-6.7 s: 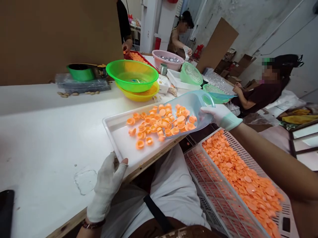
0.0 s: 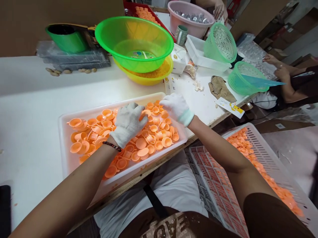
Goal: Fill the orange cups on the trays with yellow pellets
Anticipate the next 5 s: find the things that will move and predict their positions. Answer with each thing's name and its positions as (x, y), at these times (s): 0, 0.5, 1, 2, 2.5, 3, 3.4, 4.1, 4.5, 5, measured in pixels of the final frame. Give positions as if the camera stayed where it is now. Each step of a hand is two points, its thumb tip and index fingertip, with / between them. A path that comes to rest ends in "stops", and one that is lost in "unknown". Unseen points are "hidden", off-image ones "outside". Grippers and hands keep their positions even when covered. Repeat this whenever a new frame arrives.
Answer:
small orange cup: hidden hidden hidden hidden hidden hidden hidden hidden (168, 117) (187, 124)
left hand: (145, 116)/(143, 111) (145, 113)/(144, 115) (145, 111)/(145, 112) (153, 132)/(152, 133) (161, 136)/(158, 136) (157, 133)/(155, 134) (150, 123)/(144, 124) (143, 121)/(142, 123) (130, 115)/(131, 115) (132, 115)/(134, 114)

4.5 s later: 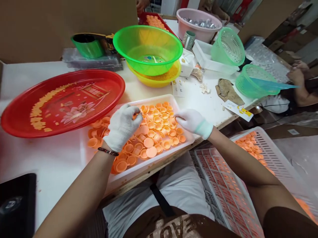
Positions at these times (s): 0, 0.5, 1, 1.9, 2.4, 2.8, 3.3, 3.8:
small orange cup: (176, 117) (194, 124) stops
left hand: (140, 114)/(140, 114) (141, 113)/(143, 113) (147, 115)/(146, 117) (139, 120)/(136, 122) (137, 125)/(136, 126) (131, 115)/(131, 110) (136, 113)/(138, 114) (122, 120)/(123, 120)
right hand: (177, 117)/(173, 120) (191, 117)/(190, 118) (165, 136)/(165, 137) (151, 113)/(152, 114) (148, 109)/(147, 111) (137, 108)/(139, 110) (154, 104)/(153, 106) (130, 94)/(128, 97)

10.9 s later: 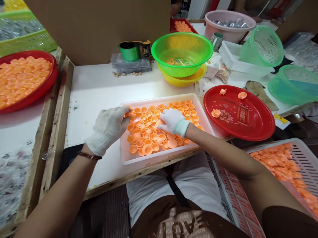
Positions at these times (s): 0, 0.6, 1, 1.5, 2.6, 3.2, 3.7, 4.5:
small orange cup: hidden (193, 106) (246, 101) stops
left hand: (130, 118)/(132, 115) (128, 111)/(128, 112) (171, 110)/(173, 113) (159, 126)/(157, 129) (160, 129)/(160, 131) (128, 121)/(128, 120) (132, 115)/(131, 117) (137, 119)/(135, 121)
right hand: (158, 126)/(164, 123) (194, 111)/(194, 113) (177, 113)/(171, 101) (179, 132)/(183, 133) (173, 126)/(172, 129) (172, 136)/(172, 134) (165, 135)/(166, 137) (154, 120)/(151, 122)

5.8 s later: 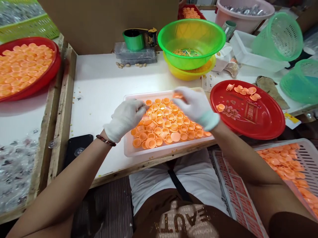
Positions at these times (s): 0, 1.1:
left hand: (147, 107)/(145, 113) (138, 130)/(138, 131)
right hand: (178, 99)/(174, 94) (155, 117)/(156, 121)

